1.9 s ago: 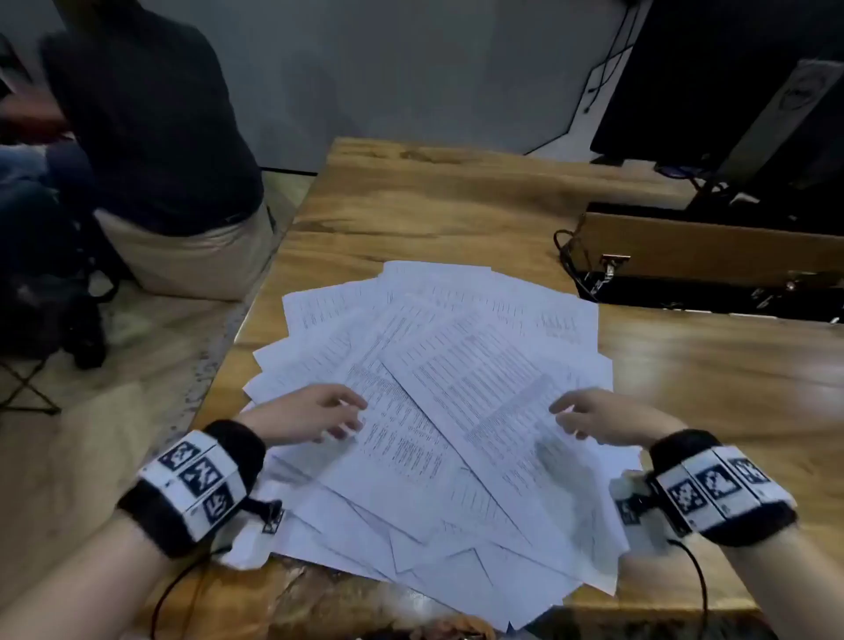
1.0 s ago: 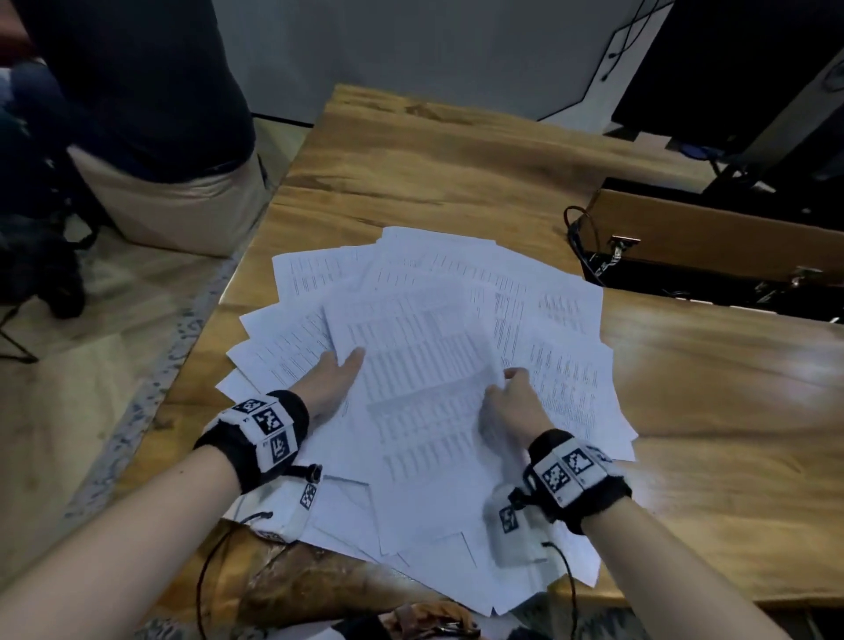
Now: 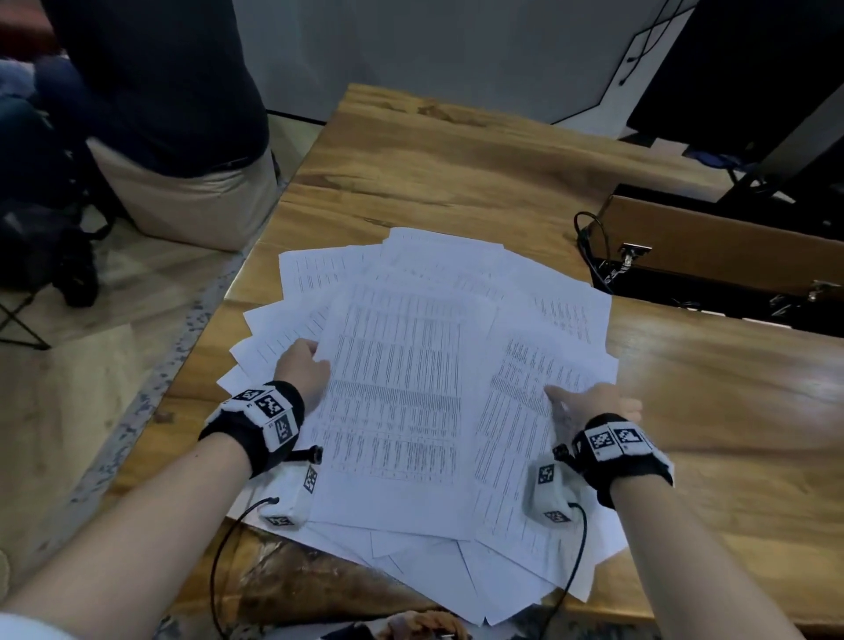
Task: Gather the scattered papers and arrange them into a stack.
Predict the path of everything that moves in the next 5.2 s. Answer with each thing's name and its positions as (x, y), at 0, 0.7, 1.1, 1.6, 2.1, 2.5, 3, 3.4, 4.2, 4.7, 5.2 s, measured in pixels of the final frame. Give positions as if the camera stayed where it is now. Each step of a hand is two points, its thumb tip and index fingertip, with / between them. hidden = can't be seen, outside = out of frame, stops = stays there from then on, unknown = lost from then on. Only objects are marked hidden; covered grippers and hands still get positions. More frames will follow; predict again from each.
white printed paper sheets: (422, 409) (425, 408) (413, 408) (414, 408) (408, 391) (408, 386) (414, 399) (414, 408) (430, 398) (425, 403) (426, 403)
left hand: (328, 356)/(329, 353) (386, 371)/(369, 368) (336, 382)/(341, 375) (317, 366)/(317, 372) (300, 337)/(299, 345) (303, 325)/(299, 326) (315, 329)/(312, 343) (335, 346)/(335, 353) (310, 346)/(334, 348) (330, 354)/(324, 359) (320, 349)/(326, 362)
right hand: (538, 384)/(587, 412) (490, 341)/(495, 362) (516, 357)/(534, 359) (551, 362)/(549, 370) (515, 365)/(520, 371) (526, 389)/(534, 392) (525, 370)/(520, 367) (472, 378)/(477, 386) (518, 367)/(512, 359) (505, 368)/(495, 371) (519, 368)/(509, 379)

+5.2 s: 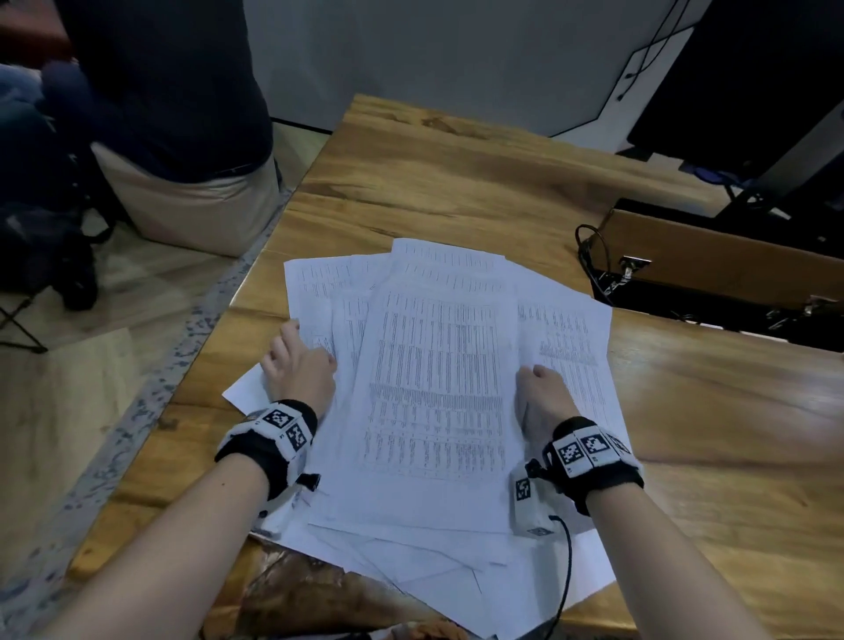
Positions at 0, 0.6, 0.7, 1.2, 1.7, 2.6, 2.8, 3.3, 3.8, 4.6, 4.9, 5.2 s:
white printed paper sheets: (430, 413) (429, 414) (426, 414) (429, 410) (426, 412) (430, 421) (426, 424) (415, 422) (423, 432) (407, 409) (409, 401) (415, 413)
left hand: (325, 357)/(331, 370) (347, 362)/(338, 361) (344, 365)/(342, 358) (353, 368)/(330, 363) (323, 388)/(320, 395) (349, 402)/(333, 374) (337, 395)/(303, 377) (312, 369)/(305, 353) (352, 377)/(305, 347) (319, 359)/(297, 355) (329, 361)/(327, 354) (352, 354)/(334, 356)
right hand: (522, 378)/(512, 389) (496, 397)/(519, 380) (493, 400)/(513, 369) (496, 390)/(504, 388) (526, 400)/(559, 390) (525, 366)/(513, 389) (533, 400)/(544, 412) (534, 374)/(529, 377) (527, 365)/(525, 401) (543, 398)/(582, 404) (533, 400)/(559, 382) (502, 387)/(510, 386)

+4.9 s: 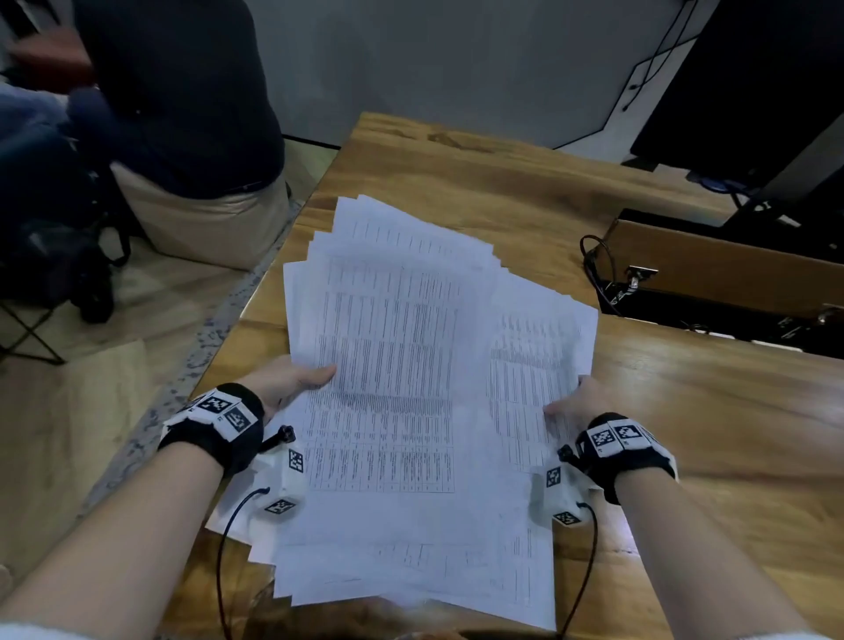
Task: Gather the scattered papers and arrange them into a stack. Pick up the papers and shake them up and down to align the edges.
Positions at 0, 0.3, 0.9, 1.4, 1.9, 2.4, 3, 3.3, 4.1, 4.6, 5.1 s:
white printed paper sheets: (414, 412) (420, 424) (420, 423) (414, 417) (412, 419) (420, 420) (413, 424) (417, 424) (429, 435) (420, 418) (420, 436)
left hand: (336, 372)/(334, 365) (358, 365)/(340, 367) (355, 367)/(328, 374) (339, 375)/(331, 374) (345, 379)/(341, 378) (373, 366)/(347, 373) (327, 382)/(307, 385) (338, 376)/(339, 375) (383, 389)/(359, 378) (363, 397)/(347, 373) (361, 385)/(338, 369)
right hand: (539, 411)/(566, 393) (508, 398)/(515, 397) (539, 400)/(529, 404) (543, 390)/(532, 395) (523, 420)/(515, 420) (536, 447)/(498, 440) (535, 385)/(535, 390) (532, 394)/(531, 414) (489, 401)/(514, 405) (472, 401)/(477, 405) (472, 414)/(476, 407)

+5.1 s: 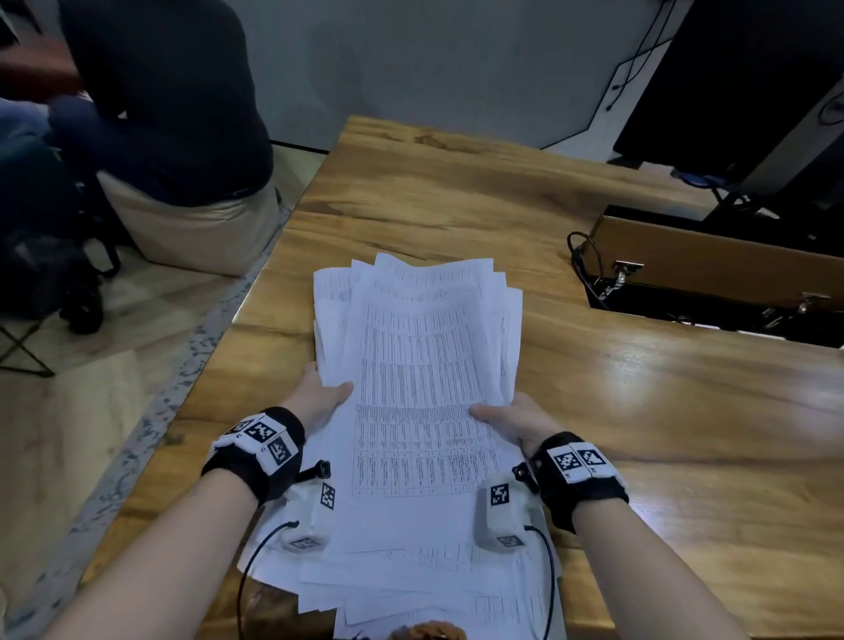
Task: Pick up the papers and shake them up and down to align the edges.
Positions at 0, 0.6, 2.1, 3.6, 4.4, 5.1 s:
white printed paper sheets: (415, 433) (474, 142) (519, 193) (485, 226) (492, 187) (484, 224)
left hand: (355, 385)/(332, 369) (386, 214)/(354, 202) (430, 102)/(427, 101) (396, 102)/(380, 110) (415, 216)/(367, 183) (439, 174)/(403, 132)
right hand: (466, 409)/(470, 403) (525, 258)/(538, 234) (545, 252)/(553, 218) (529, 257)/(542, 221) (551, 226)/(567, 197) (622, 117)/(620, 115)

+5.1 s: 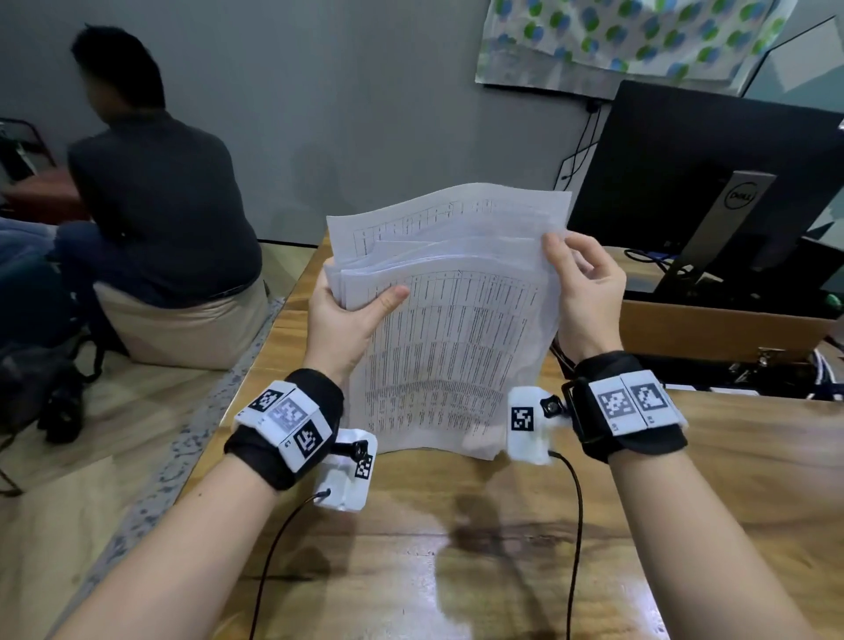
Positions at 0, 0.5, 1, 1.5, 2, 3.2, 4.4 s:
white printed paper sheets: (446, 327) (444, 348) (446, 351) (447, 352) (447, 345) (457, 360) (467, 341)
left hand: (403, 290)/(371, 259) (406, 293)/(363, 254) (408, 234)/(397, 226) (357, 235)/(357, 246) (409, 317)/(374, 286) (359, 352)/(346, 345) (394, 318)/(390, 295)
right hand: (546, 238)/(544, 237) (555, 248)/(563, 255) (516, 297)/(545, 260) (503, 301)/(527, 281) (498, 323)/(509, 306) (519, 360)/(523, 337) (524, 349)/(529, 331)

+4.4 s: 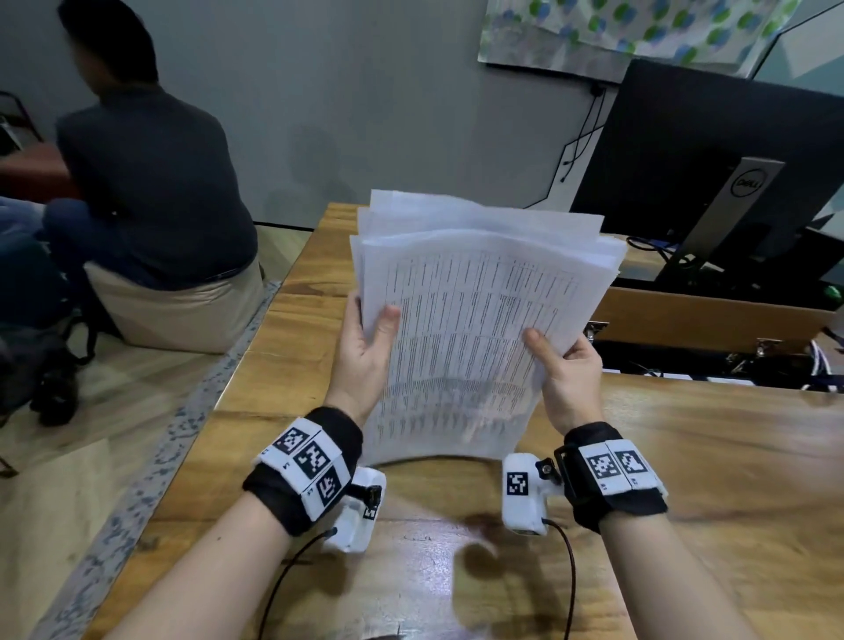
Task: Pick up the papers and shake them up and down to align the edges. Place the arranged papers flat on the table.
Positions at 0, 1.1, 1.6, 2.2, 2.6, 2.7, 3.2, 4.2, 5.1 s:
white printed paper sheets: (468, 327) (464, 341) (455, 335) (446, 350) (381, 301) (389, 296) (454, 351) (423, 381) (421, 405)
left hand: (394, 302)/(390, 278) (356, 235)/(363, 224) (386, 308)/(368, 283) (384, 361)/(382, 350) (349, 338)/(351, 345) (358, 336)/(363, 348) (335, 386)/(329, 353) (339, 361)/(326, 347) (286, 358)/(296, 343)
right hand: (527, 336)/(531, 318) (576, 236)/(579, 237) (510, 329)/(530, 306) (491, 393)/(501, 372) (509, 391)/(511, 370) (487, 391)/(490, 366) (530, 389)/(542, 365) (520, 383)/(534, 365) (557, 355)/(568, 348)

